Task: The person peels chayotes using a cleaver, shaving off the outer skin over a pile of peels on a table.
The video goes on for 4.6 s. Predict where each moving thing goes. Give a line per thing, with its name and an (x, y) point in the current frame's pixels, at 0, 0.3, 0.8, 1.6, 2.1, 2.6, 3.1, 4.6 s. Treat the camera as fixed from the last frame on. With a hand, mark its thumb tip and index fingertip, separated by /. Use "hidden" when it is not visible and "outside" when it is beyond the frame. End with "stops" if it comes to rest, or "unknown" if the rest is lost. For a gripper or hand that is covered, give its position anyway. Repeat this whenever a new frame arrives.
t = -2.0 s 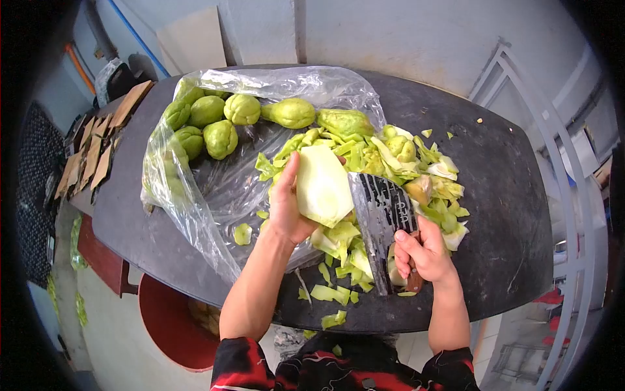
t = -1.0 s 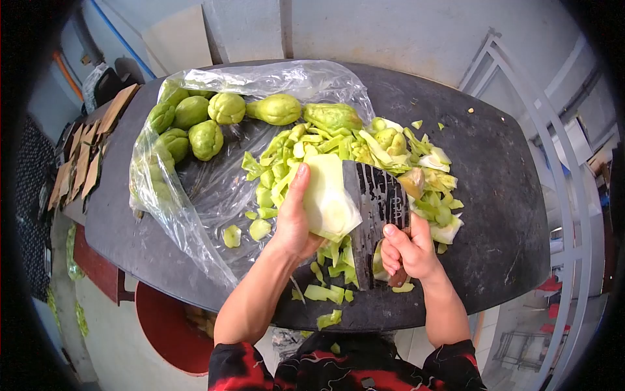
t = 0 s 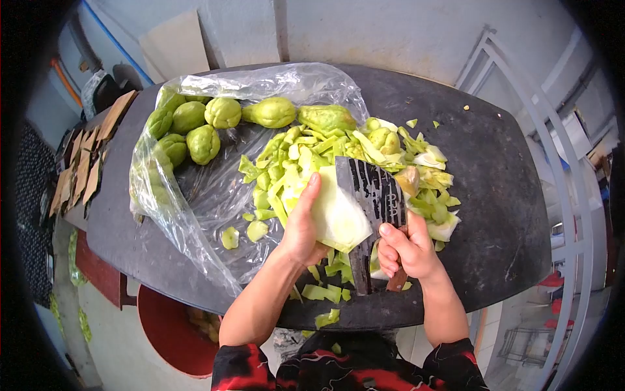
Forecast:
cleaver with wooden handle: (372, 205) (366, 206) (355, 198) (272, 228) (270, 218) (303, 183) (341, 178) (442, 188)
peeled chayote half: (338, 209) (335, 210) (257, 182) (241, 188) (258, 186) (265, 180) (267, 175) hidden
left hand: (313, 172)/(347, 180) (301, 181)/(343, 178) (216, 175)/(253, 141) (202, 200)/(222, 159) (217, 194)/(240, 159) (241, 179)/(252, 142) (230, 160)/(268, 139) (131, 240)/(121, 225)
right hand: (383, 225)/(382, 227) (380, 224)/(380, 226) (368, 231)/(378, 236) (303, 259)/(303, 252) (305, 249)/(304, 246) (326, 216)/(335, 209) (353, 193)/(351, 181) (452, 203)/(449, 201)

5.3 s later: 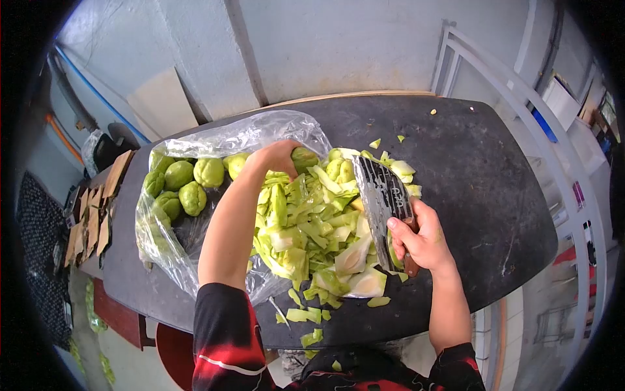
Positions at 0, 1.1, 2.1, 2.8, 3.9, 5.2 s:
cleaver with wooden handle: (384, 200) (314, 244) (323, 193) (315, 215) (261, 261) (308, 230)
long green chayote: (297, 158) (272, 215) (269, 229) (255, 220) (259, 229) (243, 225)
left hand: (291, 181)/(303, 156) (292, 239)/(262, 192) (280, 254)/(258, 205) (269, 246)/(248, 202) (277, 241)/(247, 207) (220, 219)/(253, 207)
right hand: (390, 220)/(389, 211) (343, 257)/(347, 258) (356, 207)/(357, 210) (337, 236)/(338, 234) (288, 267)/(290, 267) (342, 253)/(337, 248)

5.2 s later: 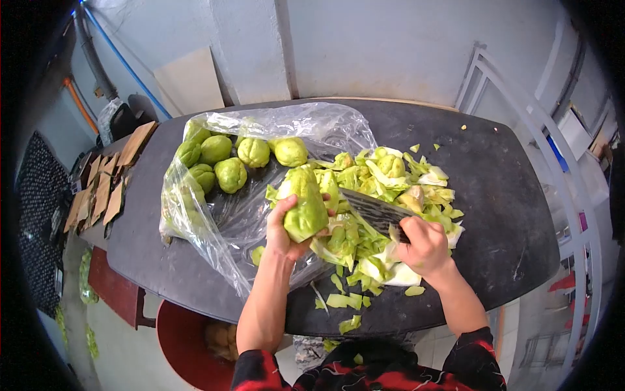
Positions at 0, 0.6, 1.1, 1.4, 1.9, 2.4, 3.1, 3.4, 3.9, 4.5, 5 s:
cleaver with wooden handle: (376, 212) (343, 236) (366, 202) (335, 252) (331, 251) (341, 246) (345, 248) (353, 230) (343, 247) (345, 245) (348, 244)
long green chayote: (304, 203) (336, 208) (319, 213) (319, 216) (319, 216) (319, 212) (328, 214) (332, 212) (336, 215) (335, 215) (324, 220)
left hand: (287, 193)/(315, 186) (352, 243)/(329, 194) (295, 193)/(327, 189) (295, 196)/(326, 194) (298, 200)/(322, 192) (296, 199)/(323, 195) (306, 204)/(329, 201) (315, 208)/(337, 206) (321, 210)/(343, 208) (319, 206)/(341, 204) (298, 201)/(332, 198)
right hand: (403, 236)/(403, 230) (378, 246)/(381, 242) (392, 221)/(398, 220) (366, 257)/(367, 255) (364, 255)/(363, 258) (372, 250)/(373, 249) (373, 255)/(375, 254) (378, 243)/(381, 243) (375, 256)/(377, 253) stops

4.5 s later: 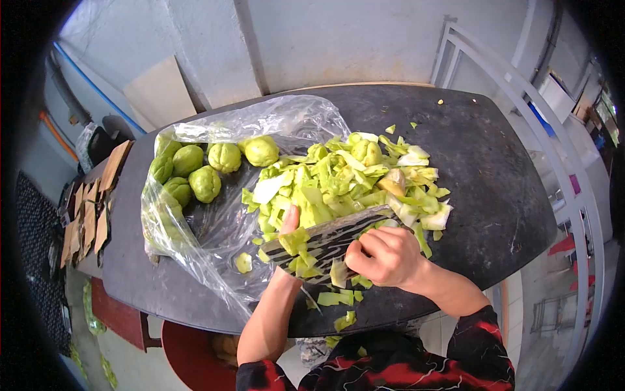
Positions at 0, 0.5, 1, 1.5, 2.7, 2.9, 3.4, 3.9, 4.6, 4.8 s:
cleaver with wooden handle: (322, 245) (326, 243) (331, 225) (340, 221) (341, 197) (336, 204) (317, 251) (326, 246) (331, 223) (319, 248)
long green chayote: (311, 212) (299, 220) (294, 232) (295, 229) (308, 232) (293, 225) (299, 221) (298, 218) (295, 224) (296, 219)
left hand: (292, 206)/(316, 200) (268, 204)/(304, 195) (268, 208)/(298, 195) (267, 207)/(299, 192) (279, 211)/(317, 202) (264, 205)/(294, 192) (271, 214)/(308, 200) (275, 219)/(304, 199) (270, 213)/(297, 195) (271, 215)/(306, 196)
right hand: (354, 254)/(359, 252) (357, 250)/(359, 250) (356, 238)/(359, 238) (356, 234)/(358, 234) (366, 212)/(367, 210) (367, 223)/(369, 220) (349, 257)/(351, 256) (353, 250)/(357, 250) (361, 233)/(365, 236) (353, 254)/(356, 254)

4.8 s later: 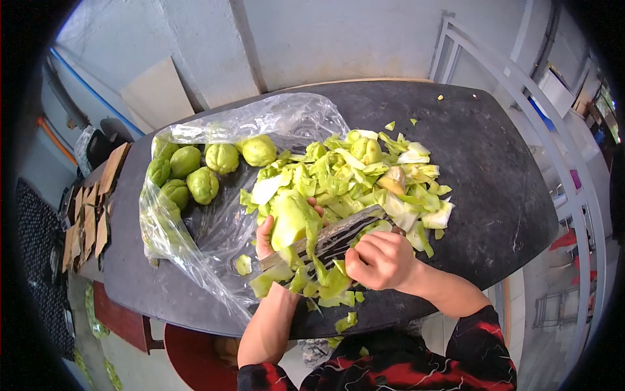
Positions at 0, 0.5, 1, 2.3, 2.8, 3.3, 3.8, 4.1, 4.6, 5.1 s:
cleaver with wooden handle: (318, 250) (327, 230) (323, 247) (324, 252) (331, 232) (343, 203) (336, 219) (340, 212) (320, 257) (326, 240)
long green chayote: (294, 221) (293, 223) (295, 217) (298, 219) (299, 222) (306, 234) (302, 233) (294, 225) (300, 224) (292, 220)
left hand: (269, 218)/(304, 197) (266, 222)/(296, 199) (274, 227)/(303, 200) (273, 217)/(305, 204) (274, 226)/(292, 210) (282, 226)/(309, 205) (270, 218)/(299, 202) (255, 211)/(289, 195) (274, 216)/(305, 202) (268, 216)/(296, 200)
right hand: (353, 256)/(356, 256) (355, 240)/(363, 241) (358, 254)/(364, 255) (355, 255)/(357, 258) (359, 242)/(367, 247) (363, 215)/(366, 219) (367, 232)/(368, 234) (371, 223)/(378, 224) (356, 258)/(358, 260) (354, 242)/(363, 244)

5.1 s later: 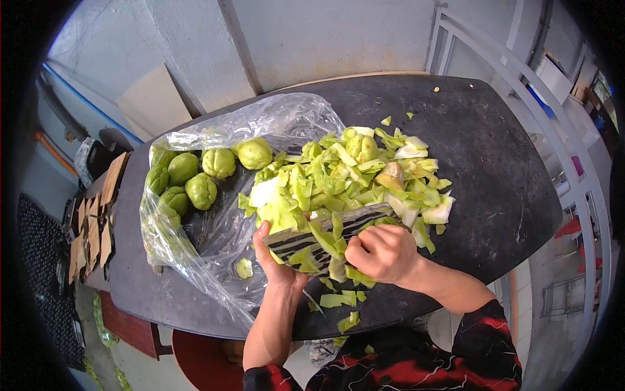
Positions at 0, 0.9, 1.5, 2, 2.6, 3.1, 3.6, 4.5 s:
cleaver with wooden handle: (322, 241) (339, 202) (319, 253) (314, 264) (333, 217) (332, 202) (313, 259) (322, 248)
long green chayote: (288, 223) (304, 239) (289, 223) (293, 226) (292, 235) (292, 231) (284, 228) (286, 222)
left hand: (263, 220)/(291, 203) (276, 233)/(308, 210) (257, 216)/(294, 202) (262, 218)/(303, 207) (259, 219)/(285, 199) (256, 220)/(292, 202) (254, 225)/(290, 201) (259, 235)/(289, 198)
right hand: (350, 243)/(359, 244) (362, 212)/(363, 214) (354, 253)/(359, 254) (353, 261)/(355, 263) (353, 232)/(356, 232) (365, 219)/(367, 218) (348, 261)/(350, 263) (355, 249)/(360, 251)

